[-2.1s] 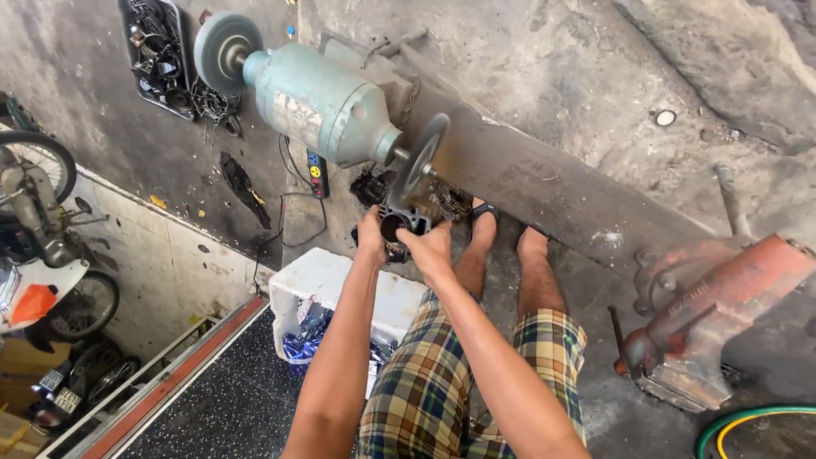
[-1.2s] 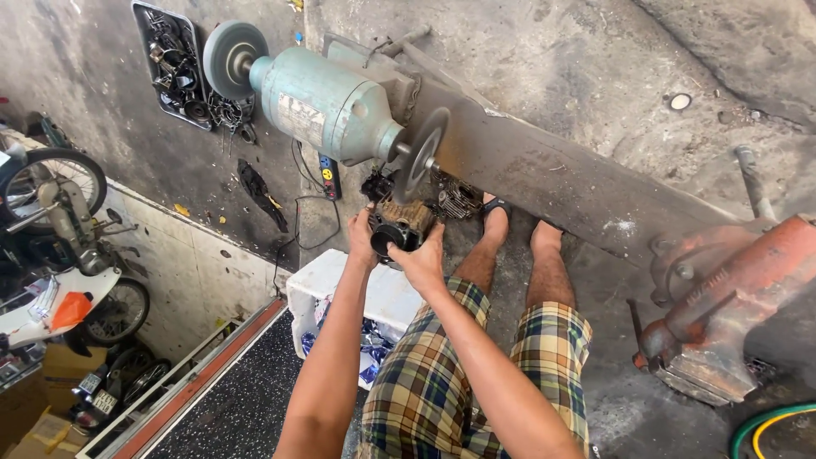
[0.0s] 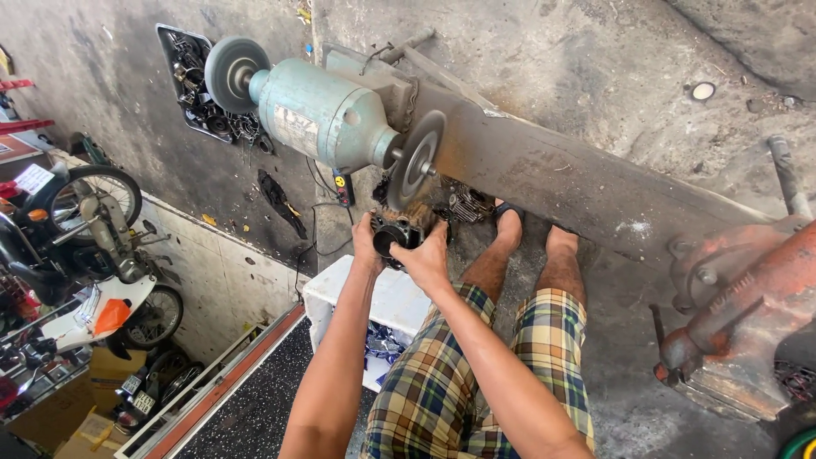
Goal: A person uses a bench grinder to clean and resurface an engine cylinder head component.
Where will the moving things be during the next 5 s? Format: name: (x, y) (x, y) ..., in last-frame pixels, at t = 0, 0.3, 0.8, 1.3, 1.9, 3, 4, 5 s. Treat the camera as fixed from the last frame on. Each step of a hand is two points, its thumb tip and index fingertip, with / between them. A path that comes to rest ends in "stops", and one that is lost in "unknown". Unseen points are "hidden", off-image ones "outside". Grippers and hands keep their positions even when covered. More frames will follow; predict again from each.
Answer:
finned metal engine cylinder: (402, 232) (408, 229) (426, 229) (404, 230) (389, 231) (397, 234) (402, 239) (388, 237)
left hand: (381, 204)/(392, 215) (375, 210)/(383, 218) (394, 198)/(414, 192) (375, 197)/(393, 206) (359, 204)/(373, 209) (359, 221)/(383, 217) (363, 217)/(388, 218) (361, 215)/(389, 214)
right hand: (390, 247)/(424, 223) (396, 243)/(428, 221) (416, 252)/(459, 215) (396, 250)/(427, 218) (380, 237)/(415, 214) (391, 244)/(414, 219) (393, 256)/(413, 231) (382, 237)/(394, 232)

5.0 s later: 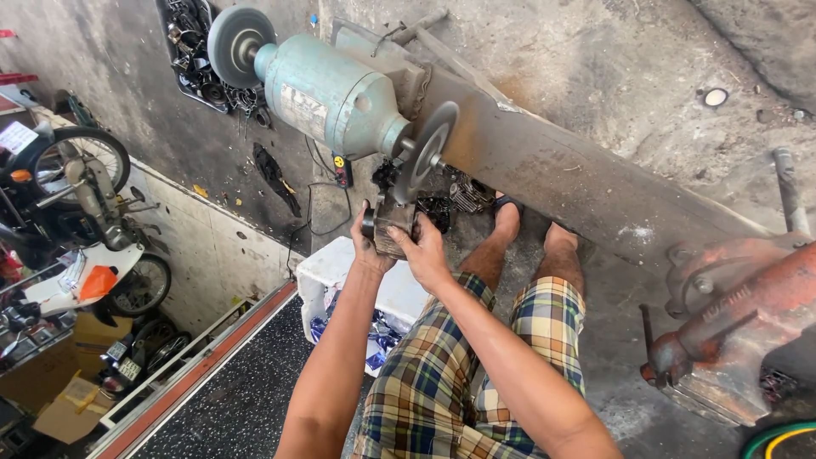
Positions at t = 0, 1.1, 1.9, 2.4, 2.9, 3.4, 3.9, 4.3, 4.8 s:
finned metal engine cylinder: (390, 228) (405, 225) (395, 225) (392, 231) (407, 235) (406, 229) (403, 230) (404, 229) (410, 229)
left hand: (362, 203)/(392, 204) (384, 199)/(410, 201) (372, 198)/(400, 201) (353, 220)/(381, 214) (378, 204)/(381, 219) (381, 195)/(386, 212) (372, 209)/(394, 207) (371, 206)/(387, 207) (378, 206)/(397, 202)
right hand: (384, 229)/(397, 224) (392, 238)/(408, 232) (389, 219)/(402, 212) (390, 234)/(401, 220) (424, 220)/(447, 201) (442, 205)/(430, 201) (441, 207)/(428, 219) (442, 203)/(422, 221) (450, 211)/(430, 232)

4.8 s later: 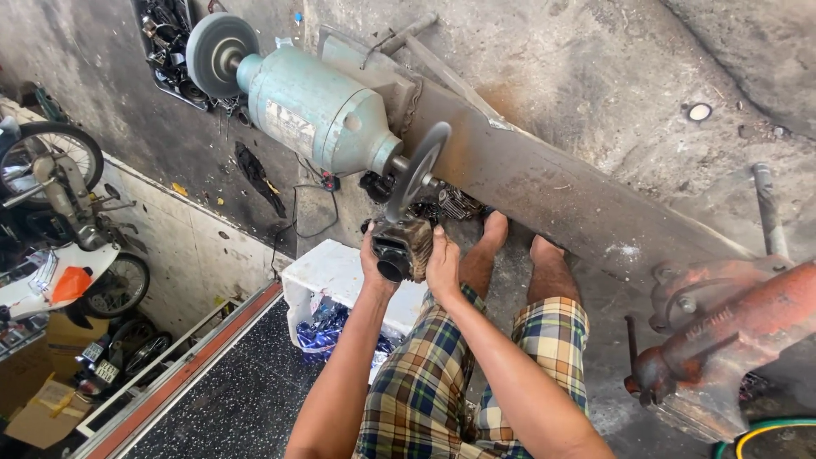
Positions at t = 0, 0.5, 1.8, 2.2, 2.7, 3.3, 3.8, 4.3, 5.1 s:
left hand: (369, 223)/(389, 219) (370, 215)/(386, 222) (379, 213)/(402, 215) (356, 213)/(399, 213) (375, 212)/(400, 212) (367, 220)/(395, 217) (370, 217)/(394, 220) (362, 232)/(380, 233) (358, 231)/(375, 238)
right hand: (441, 230)/(422, 251) (439, 229)/(423, 246) (409, 241)/(408, 238) (400, 266)/(417, 246) (383, 249)/(412, 247) (384, 254)/(422, 234) (391, 247)/(414, 246) (380, 275)/(407, 270) (381, 275)/(399, 261)

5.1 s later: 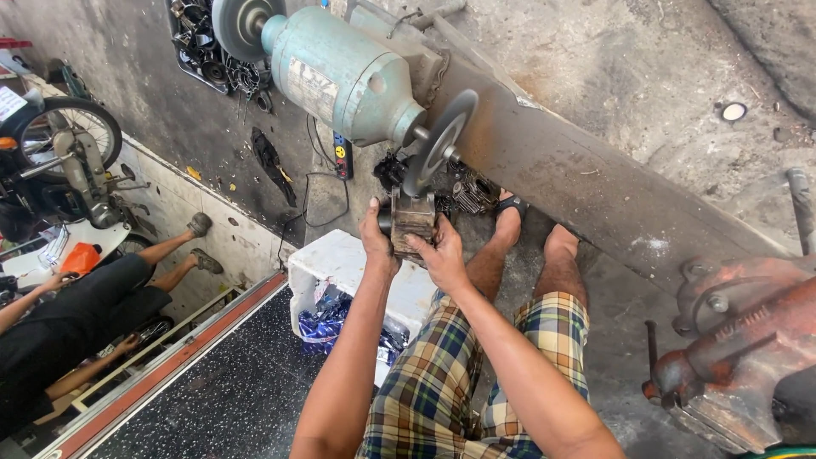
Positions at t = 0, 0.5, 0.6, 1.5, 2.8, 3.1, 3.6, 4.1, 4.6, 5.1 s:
finned metal engine cylinder: (409, 221) (404, 218) (403, 218) (414, 234) (410, 217) (409, 220) (421, 219) (416, 217) (434, 214) (429, 209)
left hand: (375, 196)/(391, 205) (377, 191)/(396, 195) (379, 190)/(392, 196) (377, 198)/(409, 201) (372, 187)/(384, 195) (370, 201)/(388, 201) (381, 208)/(401, 204) (377, 207)/(394, 205) (402, 193)/(412, 197) (395, 189)/(407, 193)
right hand: (397, 237)/(415, 226) (392, 221)/(412, 219) (389, 221)/(407, 219) (424, 230)/(423, 232) (421, 218)/(433, 204) (414, 232)/(431, 206) (415, 239)/(432, 208) (411, 219)/(426, 199) (438, 216)/(450, 203) (428, 206)/(442, 194)

